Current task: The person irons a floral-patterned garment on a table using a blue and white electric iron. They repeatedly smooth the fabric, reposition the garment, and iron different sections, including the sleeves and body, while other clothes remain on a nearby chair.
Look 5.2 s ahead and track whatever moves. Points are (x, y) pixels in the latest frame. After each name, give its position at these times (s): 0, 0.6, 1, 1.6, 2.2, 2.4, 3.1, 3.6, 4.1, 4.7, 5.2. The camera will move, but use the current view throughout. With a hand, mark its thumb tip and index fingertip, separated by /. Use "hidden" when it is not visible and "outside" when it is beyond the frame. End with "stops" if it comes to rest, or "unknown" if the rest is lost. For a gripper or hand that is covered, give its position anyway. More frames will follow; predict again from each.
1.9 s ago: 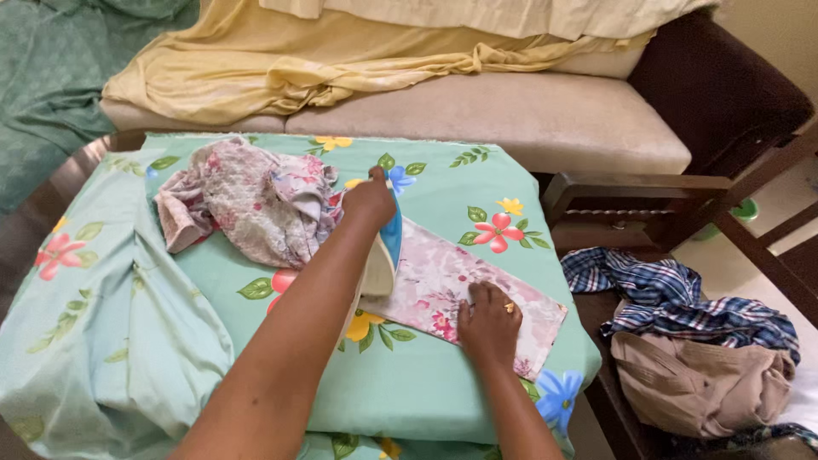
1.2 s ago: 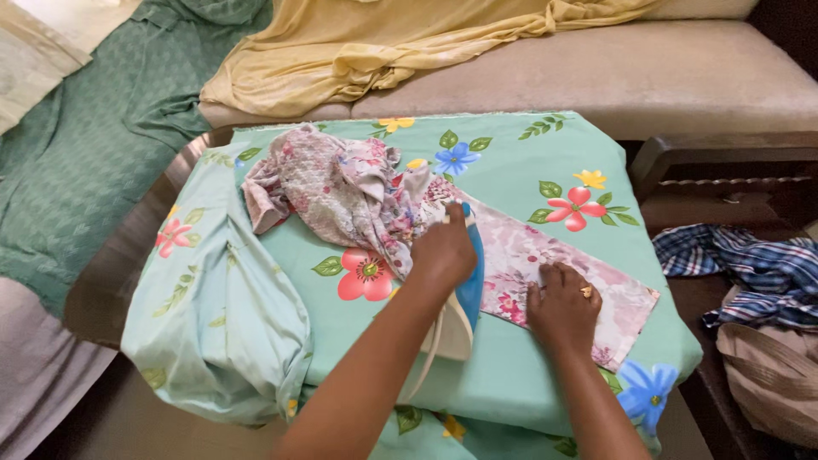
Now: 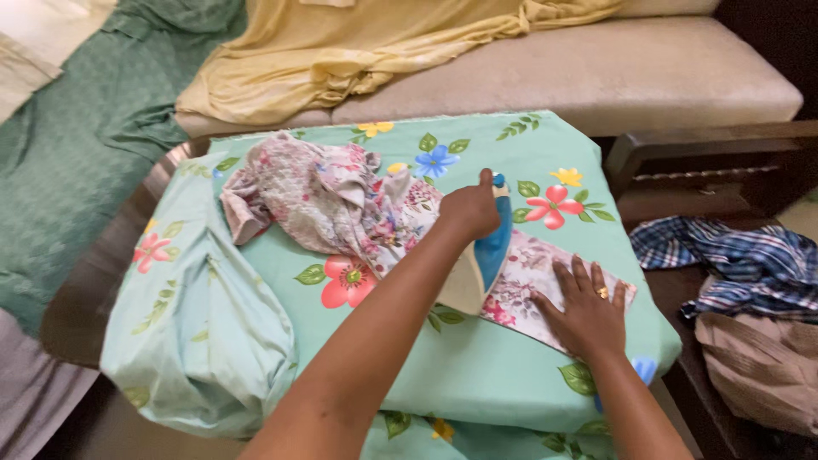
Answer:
blue and white electric iron: (483, 249) (481, 284) (480, 278) (509, 319) (535, 301) (542, 345) (566, 338) (583, 330) (540, 369) (524, 321) (482, 296)
pink and white floral garment: (396, 225) (399, 230) (393, 233) (407, 242) (404, 239) (400, 240) (389, 242) (391, 244) (394, 242) (374, 237) (402, 231)
left hand: (488, 211)/(482, 169) (493, 243)/(492, 196) (487, 231)/(504, 203) (520, 274)/(534, 223) (555, 260)/(562, 220) (564, 305)/(574, 257) (594, 297)/(609, 254) (608, 292)/(620, 242) (559, 329)/(565, 277) (533, 276)/(534, 231) (494, 254)/(495, 210)
right hand: (533, 298)/(559, 261) (537, 299)/(563, 264) (546, 305)/(564, 271) (564, 339)/(604, 281) (598, 311)/(625, 284) (611, 312)/(639, 286) (627, 320)/(651, 288) (629, 328)/(655, 294) (623, 319)/(635, 289) (581, 309)/(592, 291) (522, 285)/(528, 267)

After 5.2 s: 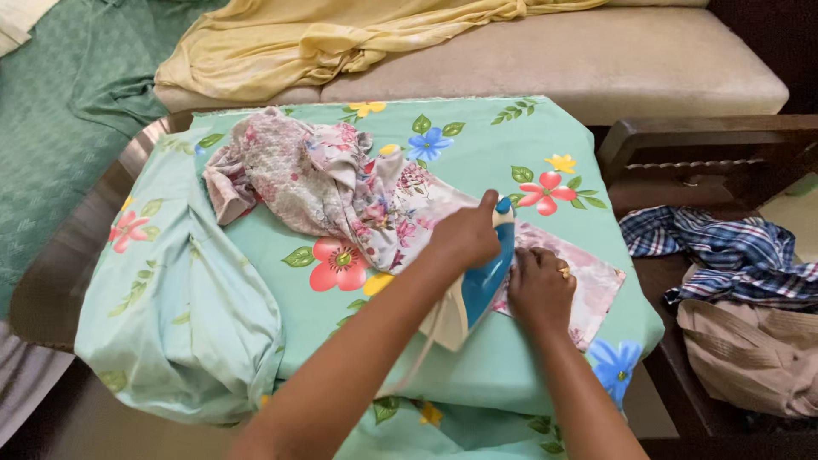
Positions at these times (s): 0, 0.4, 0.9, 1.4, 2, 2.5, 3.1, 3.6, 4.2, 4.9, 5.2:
blue and white electric iron: (476, 279) (486, 255) (452, 262) (442, 247) (423, 218) (424, 211) (422, 221) (414, 213) (423, 227) (446, 286) (460, 275)
pink and white floral garment: (396, 215) (390, 222) (377, 216) (371, 212) (357, 202) (355, 199) (346, 201) (347, 199) (362, 196) (399, 221) (403, 219)
left hand: (488, 238)/(489, 196) (502, 199)/(488, 176) (456, 216)/(443, 184) (443, 201)/(419, 168) (432, 173)/(405, 151) (426, 156)/(396, 130) (427, 167)/(394, 147) (421, 167)/(399, 131) (429, 189)/(414, 147) (457, 243)/(452, 204) (469, 236)/(463, 196)
right hand: (513, 269)/(519, 252) (510, 272)/(518, 247) (505, 277)/(512, 249) (499, 275)/(515, 246) (466, 262)/(474, 234) (462, 258)/(474, 229) (479, 263)/(482, 240) (484, 264)/(486, 240) (491, 282)/(505, 248) (532, 289)/(546, 259) (540, 294)/(554, 264)

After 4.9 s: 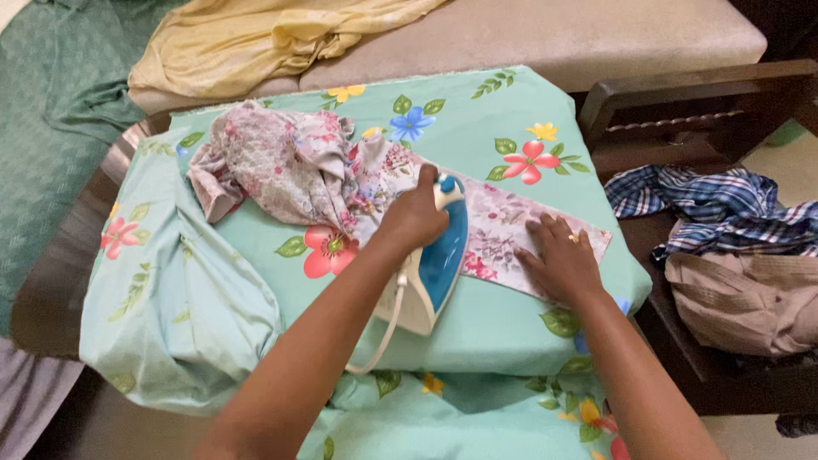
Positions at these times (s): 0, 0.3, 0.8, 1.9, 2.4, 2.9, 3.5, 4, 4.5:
blue and white electric iron: (432, 256) (452, 239) (463, 247) (571, 291) (569, 260) (454, 318) (423, 336) (455, 343) (259, 291)
pink and white floral garment: (377, 194) (383, 191) (381, 203) (428, 206) (394, 201) (333, 233) stops
mint green floral sheet: (307, 291) (307, 291) (307, 291) (307, 291) (307, 291) (307, 291) (313, 305) (204, 414) (204, 414)
left hand: (438, 212)/(431, 175) (451, 205)/(443, 167) (469, 204)/(457, 166) (565, 244)/(560, 203) (586, 221)/(599, 175) (505, 248)/(484, 210) (132, 323)/(115, 314) (502, 301)/(488, 268) (330, 244)/(308, 211)
right hand: (518, 252)/(530, 222) (526, 257)/(538, 226) (537, 265)/(548, 236) (606, 260)/(628, 229) (613, 258)/(634, 233) (507, 233)/(514, 225) (480, 239)/(478, 246) (534, 253)/(548, 236) (516, 266)/(542, 240)

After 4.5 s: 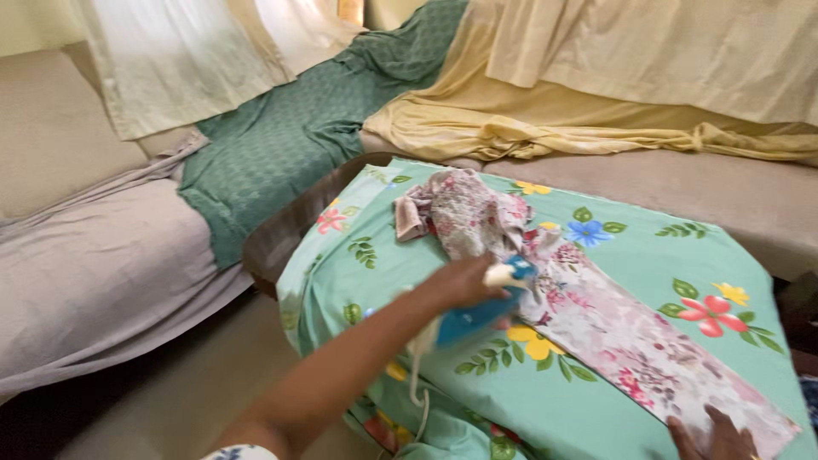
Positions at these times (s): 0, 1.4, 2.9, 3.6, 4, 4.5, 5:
blue and white electric iron: (476, 307) (386, 267) stops
pink and white floral garment: (562, 287) (573, 284) (580, 261) (547, 293) (573, 315) (616, 318) (579, 312)
left hand: (505, 299)/(492, 266) (482, 312)/(481, 282) (540, 166)/(530, 131) (480, 359)/(496, 343) (512, 366)/(510, 312) (441, 235)/(438, 222) (457, 266)/(453, 253)
right hand: (663, 408)/(702, 395) (598, 375)/(608, 353) outside (512, 390)/(523, 370) (761, 314)/(789, 281) outside (602, 419)/outside

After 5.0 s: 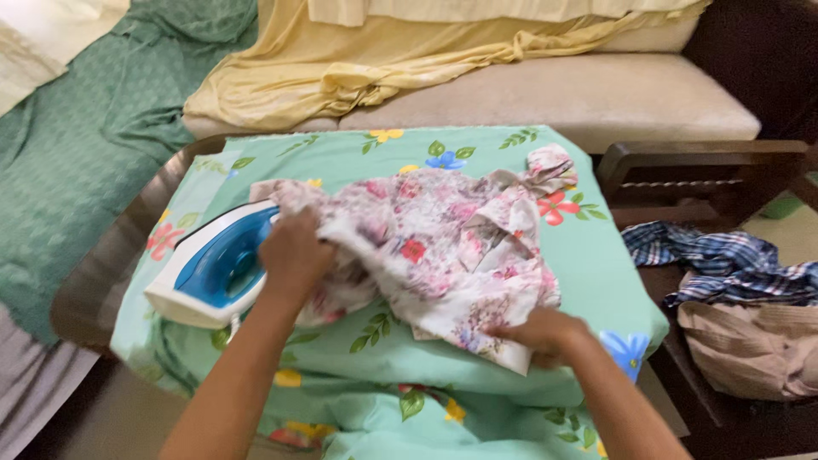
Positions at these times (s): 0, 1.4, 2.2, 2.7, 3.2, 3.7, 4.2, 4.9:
pink and white floral garment: (428, 249) (508, 143) (467, 185) (443, 217) (445, 211) (448, 208) (443, 200) (407, 90)
left hand: (319, 239)/(312, 225) (328, 151)/(321, 136) (348, 182)/(343, 170) (332, 282)/(330, 259) (367, 258)/(362, 258) (382, 276)/(381, 258) (343, 239)/(338, 229) (354, 183)/(344, 187)

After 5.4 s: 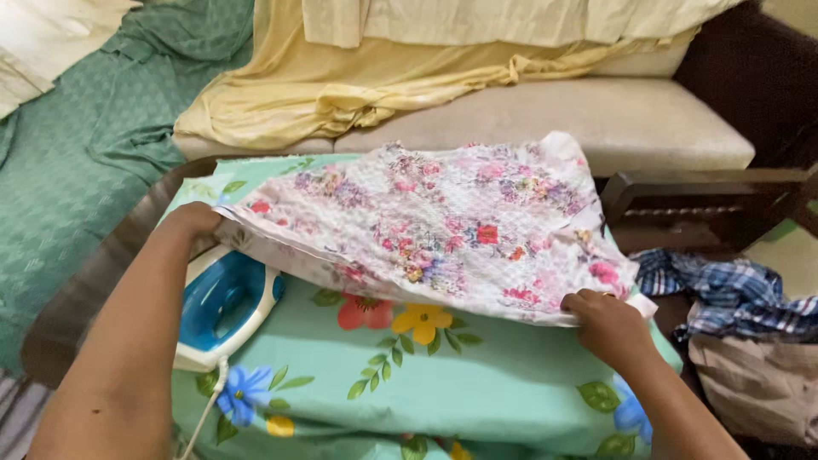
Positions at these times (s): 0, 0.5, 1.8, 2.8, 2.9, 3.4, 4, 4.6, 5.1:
pink and white floral garment: (441, 230) (435, 241) (415, 246) stops
left hand: (279, 226)/(263, 214) (377, 328)/(380, 301) (556, 369)/(559, 319) (575, 394)/(580, 343) (574, 393)/(580, 344) (561, 380)/(569, 337) (558, 379)/(568, 327) (557, 361)/(562, 333) (567, 383)/(576, 357)
right hand: (587, 322)/(570, 307) (609, 344)/(610, 314) (610, 277)/(624, 263) (563, 260)/(588, 267) (574, 264)/(597, 268) (622, 296)/(622, 305) (660, 324)/(640, 325) (671, 355)/(651, 350) (619, 309)/(613, 293)

